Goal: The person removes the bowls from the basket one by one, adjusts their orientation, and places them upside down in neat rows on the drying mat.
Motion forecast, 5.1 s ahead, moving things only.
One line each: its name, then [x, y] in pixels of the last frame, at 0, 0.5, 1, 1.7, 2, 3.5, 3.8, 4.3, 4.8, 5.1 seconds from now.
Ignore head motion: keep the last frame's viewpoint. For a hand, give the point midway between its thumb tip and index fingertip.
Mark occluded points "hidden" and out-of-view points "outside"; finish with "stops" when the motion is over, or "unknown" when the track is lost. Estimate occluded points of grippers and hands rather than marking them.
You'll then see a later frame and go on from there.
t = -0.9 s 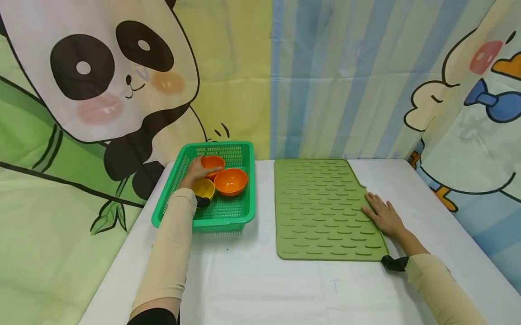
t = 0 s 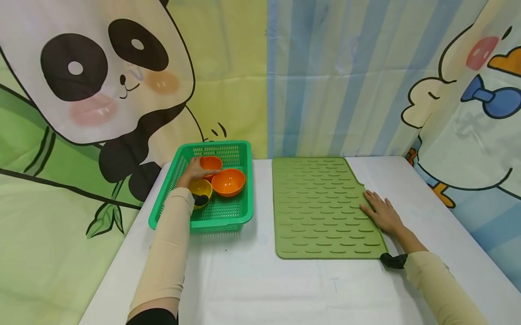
orange plastic bowl: [209, 167] [210, 168] [209, 169] [208, 169] [207, 170] [287, 215] [288, 216] [291, 207] [296, 204] [295, 204]
left hand: [206, 163] [208, 165] [210, 167] [209, 167] [208, 168] [276, 209] [276, 210] [277, 202] [282, 201] unknown

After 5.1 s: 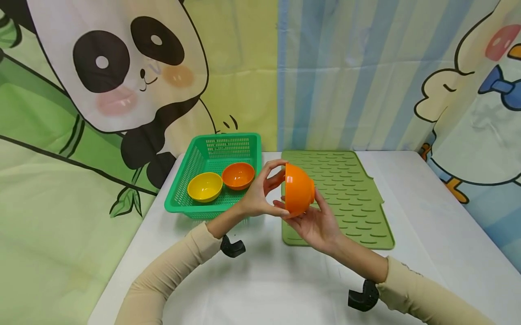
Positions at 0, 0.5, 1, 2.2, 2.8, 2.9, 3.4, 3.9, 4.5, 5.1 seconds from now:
orange plastic bowl: [299, 190] [297, 190] [295, 192] [293, 194] [293, 193] [293, 191] [293, 189] [298, 183] [324, 154] [314, 168]
right hand: [298, 191] [297, 192] [306, 189] [303, 183] [303, 179] [303, 178] [302, 186] [304, 181] [329, 152] [317, 166]

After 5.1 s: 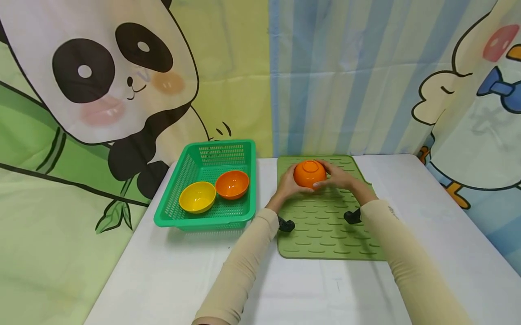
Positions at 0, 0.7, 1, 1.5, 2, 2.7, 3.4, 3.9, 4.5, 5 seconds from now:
left hand: [306, 176] [302, 181] [302, 182] [301, 182] [291, 202] [201, 174] [203, 190] [203, 195] stops

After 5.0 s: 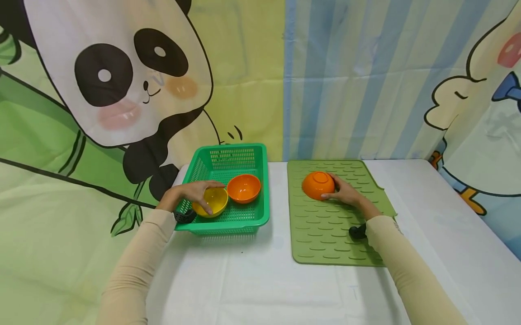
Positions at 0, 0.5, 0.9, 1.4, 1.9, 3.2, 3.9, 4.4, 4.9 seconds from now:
yellow plastic bowl: [210, 201] [210, 201] [210, 201] [210, 200] [210, 196] [292, 214] [301, 224] [311, 223] [314, 227]
left hand: [216, 200] [216, 201] [216, 201] [216, 201] [215, 194] [279, 207] [289, 218] [298, 217] [303, 222]
right hand: [323, 184] [323, 184] [323, 184] [323, 184] [323, 184] [324, 184] [333, 179] [316, 212] [310, 224]

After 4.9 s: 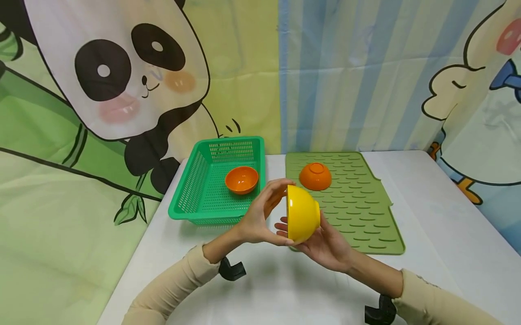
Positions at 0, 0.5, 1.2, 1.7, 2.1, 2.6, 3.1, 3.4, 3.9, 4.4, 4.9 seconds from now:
yellow plastic bowl: [303, 215] [299, 212] [305, 226] [303, 232] [307, 226] [322, 214] [322, 218] stops
left hand: [291, 210] [287, 209] [287, 225] [298, 236] [303, 227] [317, 214] stops
right hand: [302, 213] [303, 211] [318, 214] [313, 222] [317, 214] [328, 204] stops

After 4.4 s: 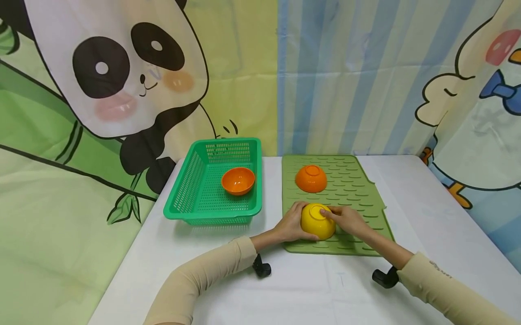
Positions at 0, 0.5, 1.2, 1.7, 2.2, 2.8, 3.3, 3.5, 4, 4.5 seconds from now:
orange plastic bowl: [238, 181] [238, 181] [238, 181] [238, 181] [238, 181] [239, 183] [239, 184] [239, 184] [233, 176] [246, 157]
left hand: [313, 221] [314, 222] [290, 195] [230, 152] [239, 174] [240, 181] [240, 183] [240, 183] [235, 174] [240, 154]

